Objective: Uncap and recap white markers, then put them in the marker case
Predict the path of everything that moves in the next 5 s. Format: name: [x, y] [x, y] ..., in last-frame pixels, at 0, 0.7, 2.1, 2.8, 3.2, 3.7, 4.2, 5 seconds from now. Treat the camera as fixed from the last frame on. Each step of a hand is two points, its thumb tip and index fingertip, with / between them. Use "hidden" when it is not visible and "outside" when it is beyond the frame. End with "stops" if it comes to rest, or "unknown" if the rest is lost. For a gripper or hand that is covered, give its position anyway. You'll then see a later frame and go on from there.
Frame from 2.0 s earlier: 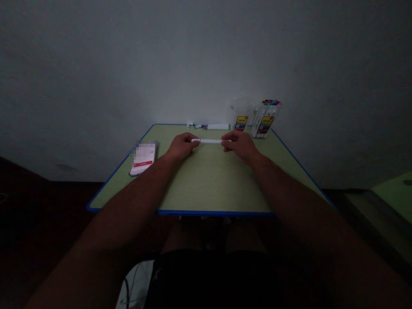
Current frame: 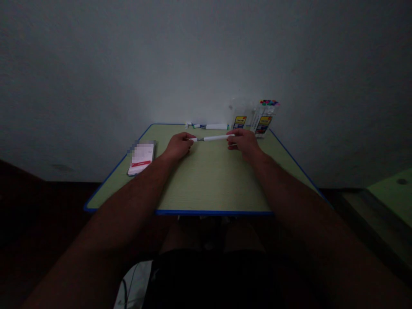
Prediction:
white marker with brown end: [217, 137] [215, 138] [213, 142] [208, 141] [209, 140] stops
left hand: [193, 142]/[196, 140] [195, 142]/[198, 140] [202, 145]/[201, 140] [196, 147]/[197, 143] [197, 146]/[198, 143] [197, 143]/[198, 142] stops
right hand: [227, 138]/[228, 135] [225, 139]/[226, 135] [226, 147]/[222, 143] [216, 143]/[218, 136] [218, 140]/[221, 135] [225, 139]/[224, 137] [224, 138]/[226, 136] [224, 135]/[229, 135]

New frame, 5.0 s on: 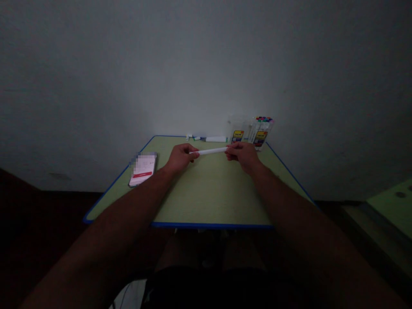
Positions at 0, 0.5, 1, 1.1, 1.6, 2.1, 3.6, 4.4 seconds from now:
white marker with brown end: [211, 151] [211, 150] [203, 150] [195, 146] [199, 152] [206, 155] [230, 137] [248, 107]
left hand: [200, 154]/[197, 154] [203, 153]/[201, 149] [204, 152]/[200, 148] [202, 150]/[196, 147] [204, 156]/[201, 152] [208, 159]/[206, 156] [205, 163]/[204, 154] [207, 165]/[204, 156]
right hand: [223, 148]/[228, 148] [226, 152]/[225, 149] [221, 155]/[220, 152] [221, 155]/[220, 152] [215, 154]/[215, 150] [212, 158]/[212, 153] [245, 131]/[247, 128] [261, 91]/[261, 86]

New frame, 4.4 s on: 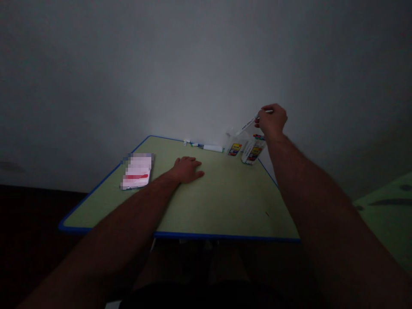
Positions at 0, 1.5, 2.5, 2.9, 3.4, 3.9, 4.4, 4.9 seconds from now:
white marker with brown end: [248, 124] hidden [231, 142] stops
left hand: [203, 173]/[201, 164] [204, 174]/[201, 164] [204, 174]/[201, 164] [204, 174]/[201, 164] [204, 174]/[201, 164] [203, 172]/[201, 164] [196, 167]/[194, 162] [196, 167]/[194, 162]

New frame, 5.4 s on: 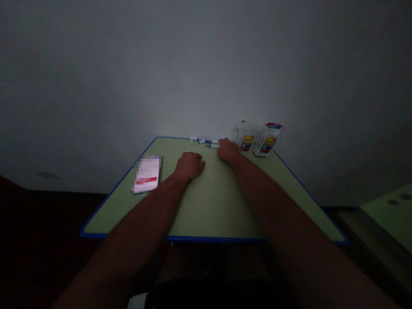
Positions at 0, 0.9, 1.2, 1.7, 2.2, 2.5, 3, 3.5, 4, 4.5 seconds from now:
white marker with green end: [218, 146] [232, 163] [234, 163] [234, 162] [234, 162] [235, 162] [232, 164] stops
white cap with green end: [195, 141] [195, 141] [195, 141] [197, 145] [199, 150] [201, 153] [204, 160] [206, 158] stops
left hand: [203, 162]/[201, 158] [202, 163]/[201, 160] [201, 162]/[199, 159] [202, 151]/[199, 145] [200, 149]/[200, 145] [198, 155]/[199, 152] [202, 165]/[203, 161] [206, 163]/[205, 157] stops
right hand: [220, 148]/[219, 145] [231, 161]/[228, 164] [232, 160]/[229, 163] [231, 160]/[227, 162] [232, 160]/[228, 161] [232, 160]/[228, 161] [229, 164]/[224, 162] stops

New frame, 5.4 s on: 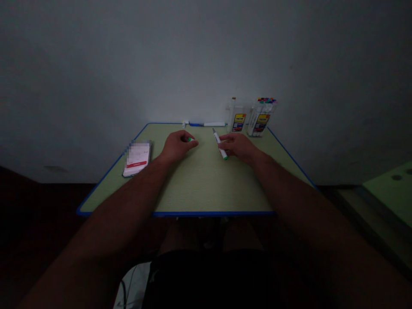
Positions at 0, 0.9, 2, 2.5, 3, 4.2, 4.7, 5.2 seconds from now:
left hand: [197, 143]/[193, 141] [198, 143]/[194, 142] [196, 141]/[192, 139] [194, 139]/[189, 137] [194, 138]/[189, 137] [200, 142]/[197, 143] [203, 145]/[199, 146] [206, 147]/[200, 144]
right hand: [216, 147]/[218, 140] [217, 146]/[218, 144] [219, 148]/[218, 144] [219, 144]/[220, 144] [219, 146]/[219, 144] [217, 151]/[215, 148] stops

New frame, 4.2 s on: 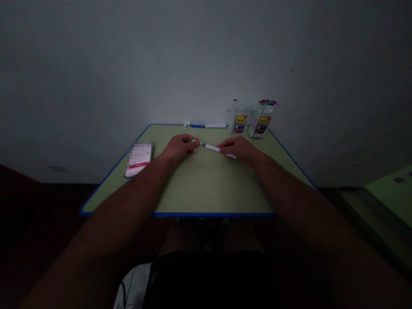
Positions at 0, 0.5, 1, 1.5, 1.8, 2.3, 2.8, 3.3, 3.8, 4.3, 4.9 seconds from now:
white marker with green end: [219, 150] [219, 151] [215, 149] [215, 149] [214, 150] [213, 149] [209, 145] [211, 145] [211, 146] [211, 144] [211, 142]
right hand: [218, 152]/[216, 149] [218, 154]/[216, 151] [220, 154]/[216, 150] [220, 154]/[217, 149] [216, 151]/[216, 148] [217, 143]/[216, 147] [220, 151]/[217, 144] [223, 149]/[220, 144] [225, 148]/[222, 145] [224, 145]/[221, 143] [224, 143]/[222, 142]

